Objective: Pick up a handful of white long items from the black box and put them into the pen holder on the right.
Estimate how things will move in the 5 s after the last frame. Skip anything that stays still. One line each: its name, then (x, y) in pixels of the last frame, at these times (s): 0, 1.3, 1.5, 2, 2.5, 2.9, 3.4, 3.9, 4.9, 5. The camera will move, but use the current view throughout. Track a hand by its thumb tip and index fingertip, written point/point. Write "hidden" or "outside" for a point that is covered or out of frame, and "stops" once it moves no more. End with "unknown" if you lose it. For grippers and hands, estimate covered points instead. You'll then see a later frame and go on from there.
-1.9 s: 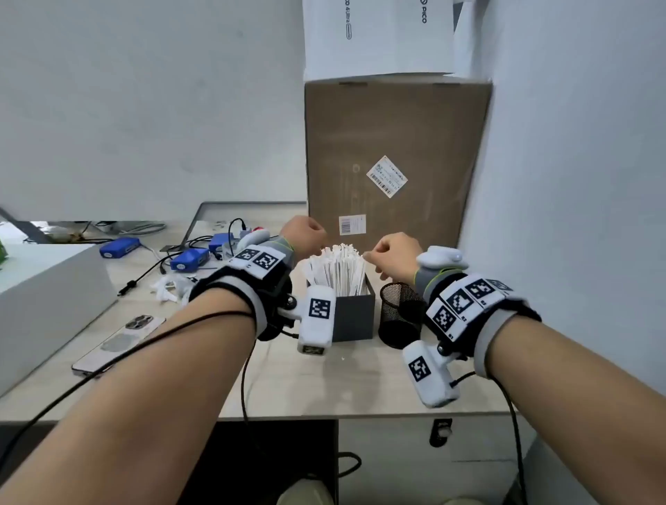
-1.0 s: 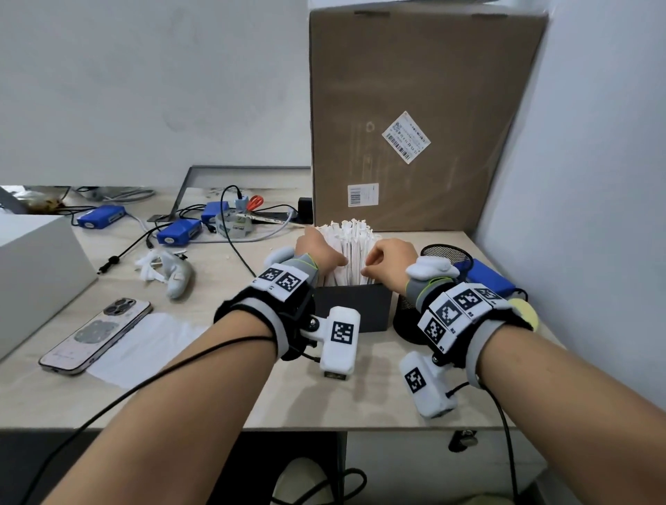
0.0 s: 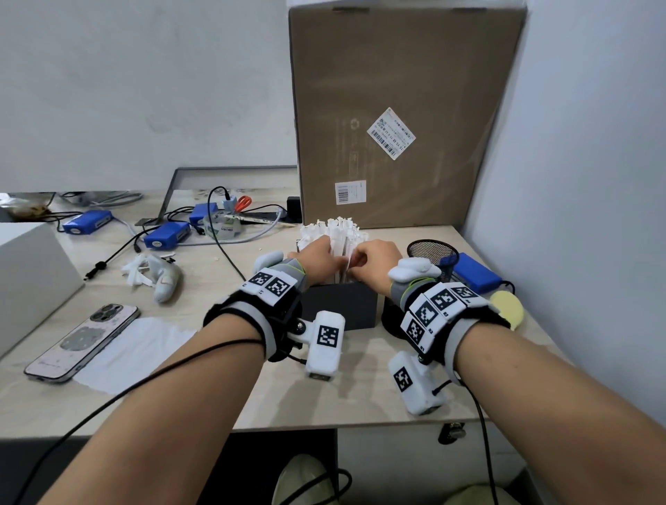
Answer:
bundle of white paper-wrapped straws: hidden (312, 209) (327, 199) (346, 213) (340, 210) (357, 235) (400, 224) (440, 226) (416, 280) (411, 282)
left hand: (351, 258)/(332, 261) (309, 187)/(308, 186) (322, 172)/(321, 170) (365, 181)/(358, 197) (364, 183)/(365, 202) (389, 211)/(394, 213) (421, 218)/(430, 210) (369, 228)/(368, 216) (358, 265)/(352, 270) (355, 263)/(346, 263)
right hand: (351, 269)/(351, 268) (366, 240)/(357, 250) (380, 216)/(354, 244) (386, 218)/(345, 235) (383, 196)/(363, 220) (346, 174)/(346, 193) (396, 175)/(380, 189) (449, 179)/(433, 200) (410, 258)/(430, 243) (409, 253)/(435, 232)

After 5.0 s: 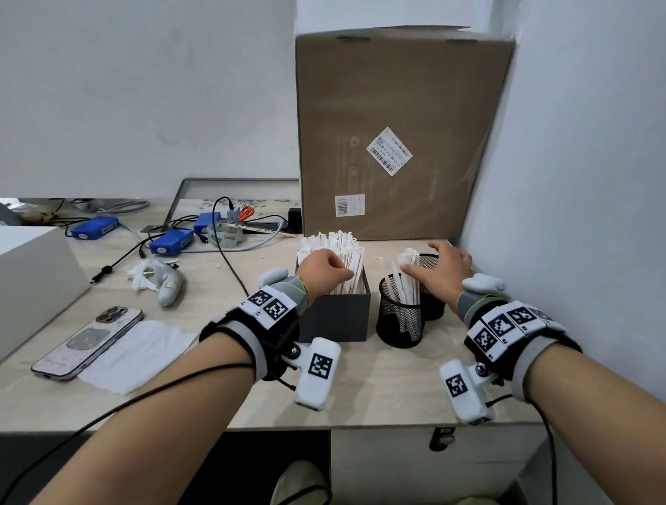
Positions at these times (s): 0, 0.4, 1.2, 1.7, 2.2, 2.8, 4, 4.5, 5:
bundle of white paper-wrapped straws: hidden hidden hidden hidden hidden hidden (338, 219) (354, 226) (382, 241)
left hand: (351, 272)/(343, 271) (361, 280)/(329, 261) (351, 281)/(335, 280) (349, 278)/(345, 269) (353, 280)/(342, 274) (340, 268)/(352, 271) (352, 193)/(354, 187) (386, 218)/(385, 225) (406, 231)/(412, 225)
right hand: (403, 263)/(429, 245) (373, 261)/(376, 265) (366, 282)/(370, 299) (366, 282)/(370, 300) (364, 282)/(369, 301) (365, 283)/(369, 301) (396, 216)/(349, 237) (398, 180)/(386, 189) (360, 198)/(376, 164)

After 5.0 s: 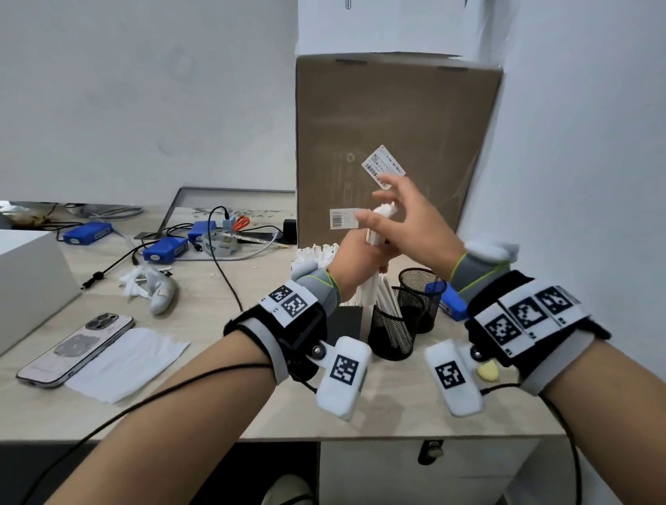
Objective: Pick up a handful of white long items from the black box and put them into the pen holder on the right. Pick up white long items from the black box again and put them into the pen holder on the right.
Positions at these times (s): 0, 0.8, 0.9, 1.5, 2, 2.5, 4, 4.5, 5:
bundle of white paper-wrapped straws: (376, 255) (443, 254) (440, 265) (406, 302) (399, 301) hidden hidden hidden hidden
left hand: (398, 245)/(405, 240) (386, 268)/(378, 247) (380, 272)/(372, 253) (380, 286)/(372, 268) (389, 274)/(392, 271) (372, 275)/(384, 264) (346, 295)/(327, 286) (344, 295)/(332, 289) (351, 294)/(338, 291)
right hand: (355, 213)/(371, 181) (449, 216)/(444, 234) (445, 226)/(440, 244) (392, 270)/(396, 285) (386, 268)/(390, 267) (388, 269)/(393, 249) (348, 297)/(348, 315) stops

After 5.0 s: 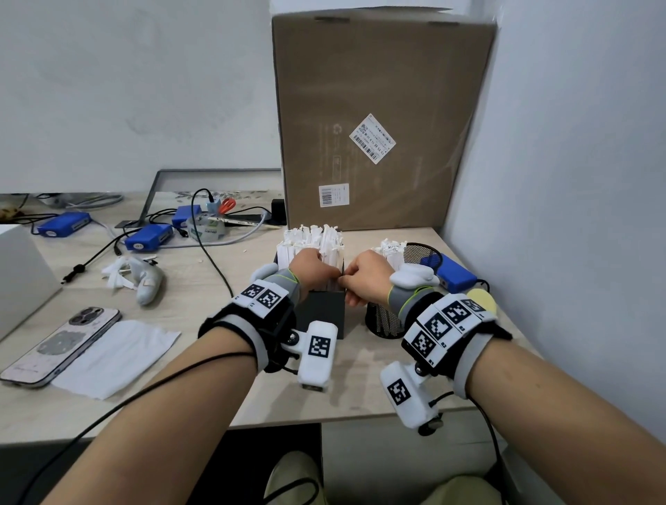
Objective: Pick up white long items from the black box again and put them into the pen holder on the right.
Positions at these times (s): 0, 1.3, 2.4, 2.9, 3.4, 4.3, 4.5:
bundle of white paper-wrapped straws: hidden (302, 253) (323, 225) (341, 244) (351, 249) (400, 229) (414, 223)
left hand: (344, 274)/(331, 272) (311, 236)/(313, 237) (346, 202)/(338, 210) (370, 230)/(367, 227) (374, 227)/(367, 211) (420, 221)/(428, 206) (431, 242)/(420, 206)
right hand: (343, 280)/(344, 295) (339, 278)/(343, 296) (364, 224)/(328, 246) (324, 163)/(316, 151) (310, 200)/(336, 232) (394, 181)/(390, 196) (417, 177)/(404, 191)

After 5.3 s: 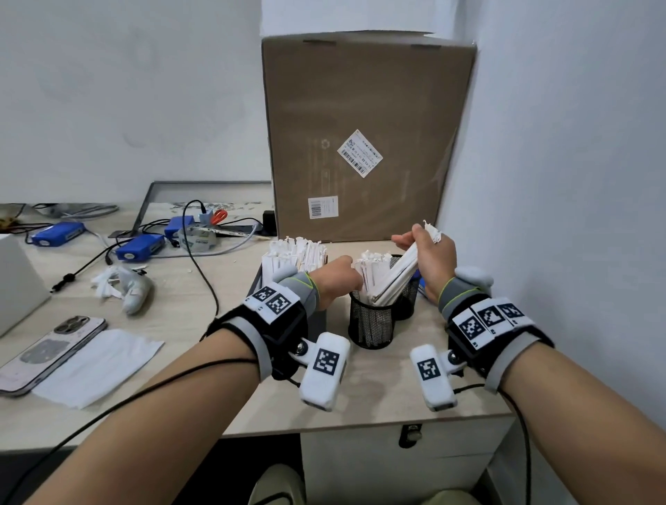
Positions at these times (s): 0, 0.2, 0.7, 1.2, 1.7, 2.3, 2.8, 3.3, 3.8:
bundle of white paper-wrapped straws: (407, 266) (403, 269) (380, 286) hidden hidden hidden hidden hidden hidden
left hand: (362, 289)/(359, 277) (363, 285)/(366, 275) (380, 294)/(382, 276) (378, 276)/(383, 276) (358, 272)/(366, 247) (311, 250)/(330, 232) (273, 280)/(266, 270) (293, 278)/(267, 278) (296, 285)/(270, 273)
right hand: (413, 229)/(404, 240) (402, 231)/(395, 241) (365, 261)/(386, 247) (365, 265)/(377, 254) (365, 260)/(381, 226) (366, 240)/(363, 235) (322, 282)/(324, 287) (324, 291)/(326, 298) (324, 293)/(327, 302)

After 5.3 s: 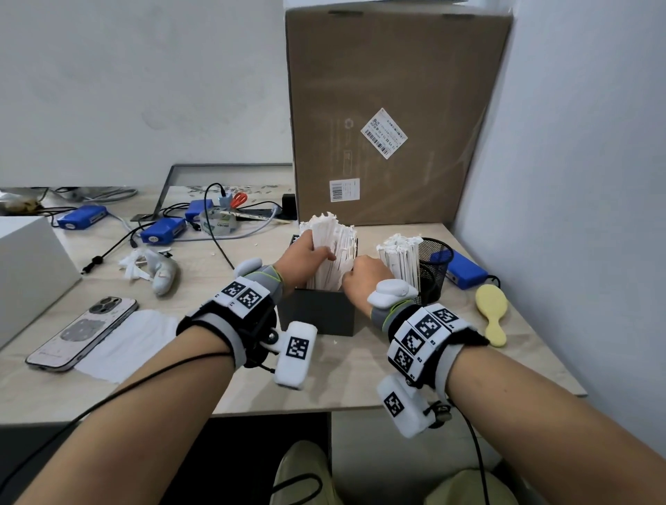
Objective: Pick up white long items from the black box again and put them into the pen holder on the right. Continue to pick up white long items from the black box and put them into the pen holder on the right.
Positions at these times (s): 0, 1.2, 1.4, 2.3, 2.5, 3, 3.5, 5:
bundle of white paper-wrapped straws: (324, 253) (326, 210) (332, 213) (378, 226) (404, 222) (455, 232) (426, 255) hidden
left hand: (330, 250)/(330, 242) (342, 184)/(340, 191) (354, 185)/(349, 206) (399, 217)/(408, 215) (420, 229)/(425, 225) (403, 266)/(381, 237) (405, 279)/(378, 240) (351, 237)/(344, 212)
right hand: (353, 273)/(353, 280) (374, 217)/(334, 225) (367, 222)/(334, 227) (354, 194)/(352, 195) (389, 181)/(373, 198) (450, 190)/(441, 205) (409, 224)/(409, 236) (413, 218)/(414, 211)

